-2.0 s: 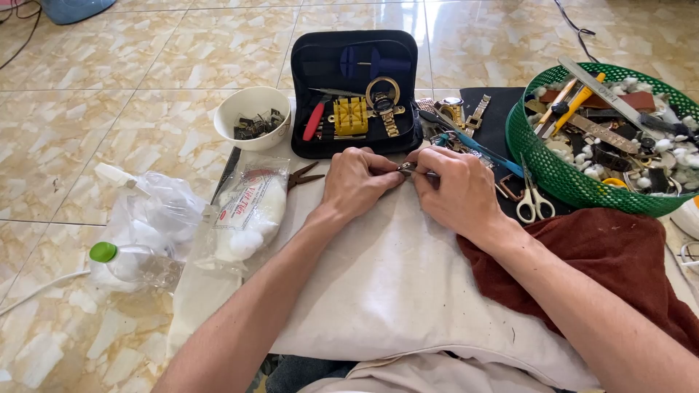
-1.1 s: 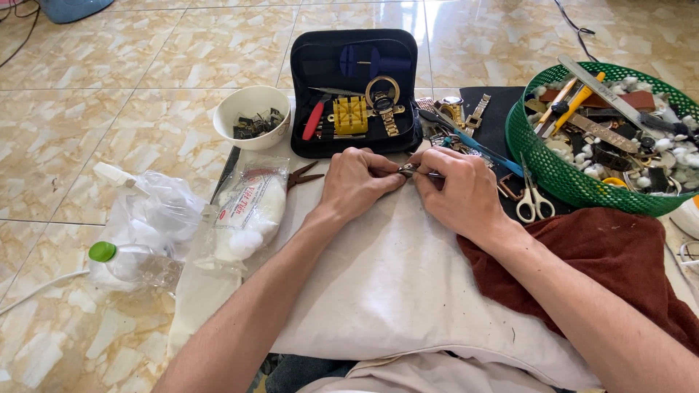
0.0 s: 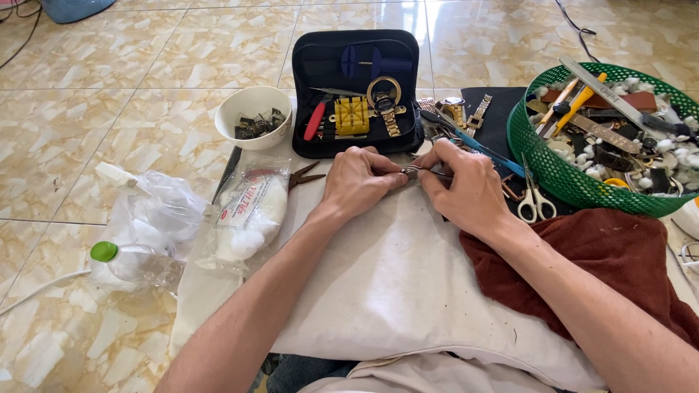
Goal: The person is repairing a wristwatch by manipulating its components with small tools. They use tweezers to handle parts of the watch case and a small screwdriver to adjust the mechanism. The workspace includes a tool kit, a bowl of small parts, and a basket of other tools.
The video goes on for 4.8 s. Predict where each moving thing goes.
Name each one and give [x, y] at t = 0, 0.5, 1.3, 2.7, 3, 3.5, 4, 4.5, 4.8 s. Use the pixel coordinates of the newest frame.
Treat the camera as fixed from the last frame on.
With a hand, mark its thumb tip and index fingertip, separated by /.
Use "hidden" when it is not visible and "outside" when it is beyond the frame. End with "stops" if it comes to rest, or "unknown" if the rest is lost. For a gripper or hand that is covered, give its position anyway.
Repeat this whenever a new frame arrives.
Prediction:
wristwatch with silver case: [406, 170] [407, 173] [407, 173] [409, 172] [407, 174] [407, 175] [402, 168] [400, 156] [389, 158]
metal tweezers: [430, 171] [432, 174] [432, 172] [436, 166] [437, 164] [436, 164] [441, 160] [438, 172] [425, 180]
left hand: [400, 180]/[402, 168] [401, 183]/[403, 172] [397, 181]/[403, 173] [397, 185]/[412, 169] [388, 189]/[412, 158] [396, 190]/[414, 156] [413, 175]/[407, 167] [413, 157]/[410, 150] [395, 149]/[400, 149]
right hand: [426, 175]/[423, 169] [421, 177]/[407, 164] [420, 177]/[406, 160] [431, 177]/[427, 166] [425, 169]/[417, 160] [427, 169]/[415, 160] [443, 165]/[430, 155] [438, 176]/[427, 155] [420, 188]/[411, 178]

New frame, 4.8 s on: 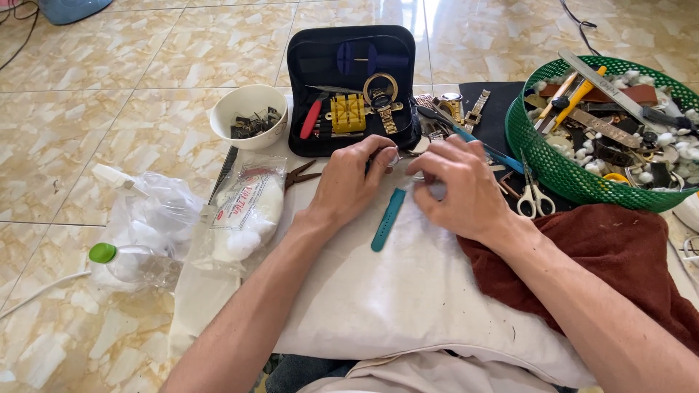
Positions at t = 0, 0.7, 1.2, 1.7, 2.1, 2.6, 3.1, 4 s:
teal watch strap piece: [388, 219] [407, 182] [419, 162] [418, 164] [424, 164] stops
left hand: [392, 147]/[397, 147] [399, 162]/[403, 152] [399, 165]/[405, 154] [398, 169]/[405, 156] [400, 166]/[408, 157] [401, 169]/[398, 156] stops
right hand: [418, 186]/[408, 176] [416, 196]/[415, 182] [429, 170]/[419, 150] [421, 173]/[415, 156] [429, 167]/[415, 154] [425, 171]/[417, 155] [421, 173]/[413, 159] [420, 173]/[409, 163]

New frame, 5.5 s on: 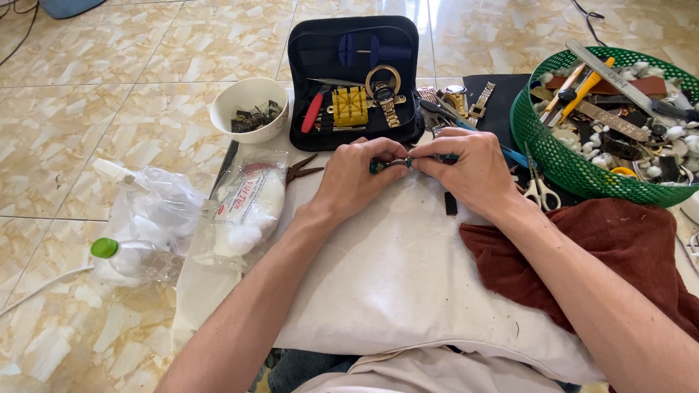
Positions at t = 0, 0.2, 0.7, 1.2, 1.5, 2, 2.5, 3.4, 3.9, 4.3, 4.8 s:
metal tweezers: hidden hidden hidden [433, 179] [440, 176] [439, 161] [429, 156] [444, 163] stops
right hand: [418, 164]/[410, 157] [419, 165]/[411, 157] [413, 165]/[415, 151] [455, 165]/[451, 153] [438, 179]/[443, 171] [434, 160]/[432, 157] [431, 155]/[423, 151] [433, 165]/[430, 160] stops

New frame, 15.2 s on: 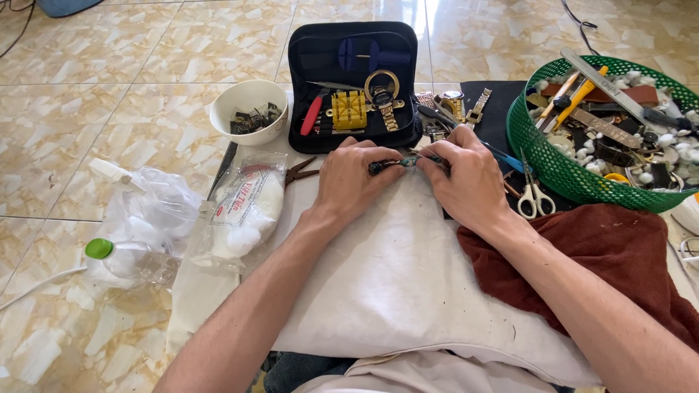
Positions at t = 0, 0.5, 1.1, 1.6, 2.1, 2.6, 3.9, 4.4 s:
right hand: [424, 162]/[422, 155] [426, 164]/[423, 157] [419, 174]/[411, 159] [423, 163]/[411, 148] [416, 172]/[410, 149] [413, 174]/[413, 153] [418, 170]/[410, 152] [419, 171]/[411, 151]

